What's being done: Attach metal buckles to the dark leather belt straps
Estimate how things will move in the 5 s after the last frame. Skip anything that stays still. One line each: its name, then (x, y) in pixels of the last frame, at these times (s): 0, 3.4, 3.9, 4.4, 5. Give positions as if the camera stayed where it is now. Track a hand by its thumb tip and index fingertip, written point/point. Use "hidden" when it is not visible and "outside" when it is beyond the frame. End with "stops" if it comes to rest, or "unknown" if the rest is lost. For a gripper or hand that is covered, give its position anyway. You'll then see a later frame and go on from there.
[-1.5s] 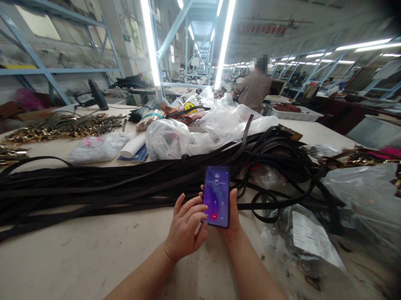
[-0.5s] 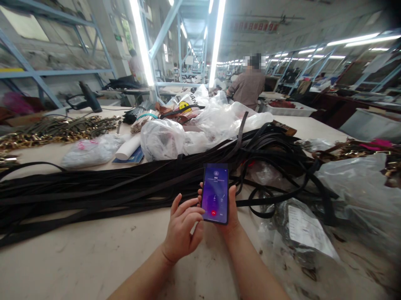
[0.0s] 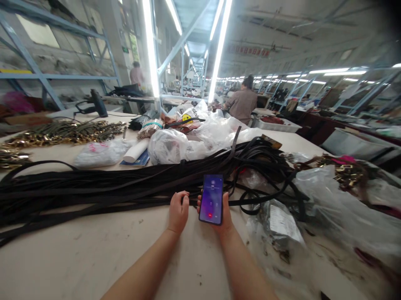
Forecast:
smartphone with purple screen: (212, 199) hidden (233, 263) stops
dark leather strap with buckle: hidden (119, 249) (183, 293) hidden outside
left hand: (187, 197)/(189, 196) outside unknown

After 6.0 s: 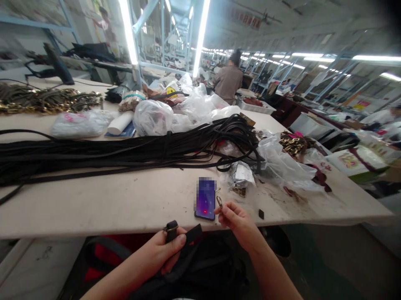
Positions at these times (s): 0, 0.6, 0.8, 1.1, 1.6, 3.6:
dark leather strap with buckle: (183, 247) (181, 252) (177, 243) (176, 238) (175, 248) hidden
small metal buckle loop: (219, 202) (201, 231) (194, 228) (191, 225) (191, 236) hidden
left hand: (188, 237)/(187, 245) (185, 244)/(185, 251) (181, 238)/(181, 245) (179, 236)/(180, 243) (179, 243)/(176, 254) unknown
right hand: (223, 208)/(222, 213) (202, 225)/(208, 234) (198, 223)/(197, 231) (193, 226)/(193, 222) (193, 232)/(190, 227) (205, 213)/(214, 197)

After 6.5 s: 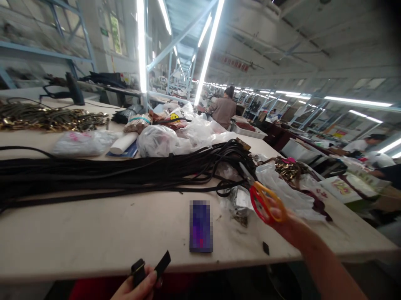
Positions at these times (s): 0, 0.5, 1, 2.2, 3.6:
dark leather strap with buckle: hidden outside (154, 298) outside outside
red and orange scissors: (262, 197) outside outside outside outside
right hand: (266, 208)/(255, 195) outside/(205, 287) outside outside outside

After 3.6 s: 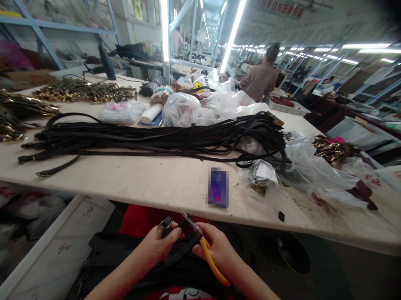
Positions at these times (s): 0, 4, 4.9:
dark leather strap with buckle: (179, 228) (214, 211) (188, 209)
red and orange scissors: (204, 245) (303, 198) (303, 198)
left hand: (183, 227)/(180, 236) (210, 218)/(210, 228) (192, 205)/(199, 197)
right hand: (192, 250)/(191, 229) (231, 195)/(212, 190) (197, 204)/(196, 218)

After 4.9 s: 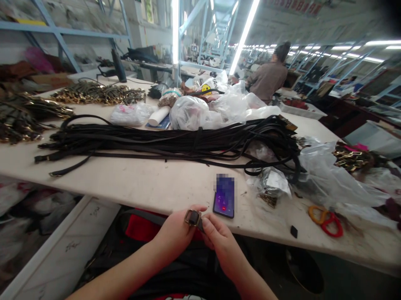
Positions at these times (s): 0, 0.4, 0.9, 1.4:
left hand: (198, 217)/(206, 208) (195, 217)/(203, 208) (198, 226)/(201, 215) (188, 214)/(192, 209)
right hand: (204, 218)/(202, 233) (200, 215)/(194, 226) (202, 218)/(197, 217) (231, 223)/(237, 205)

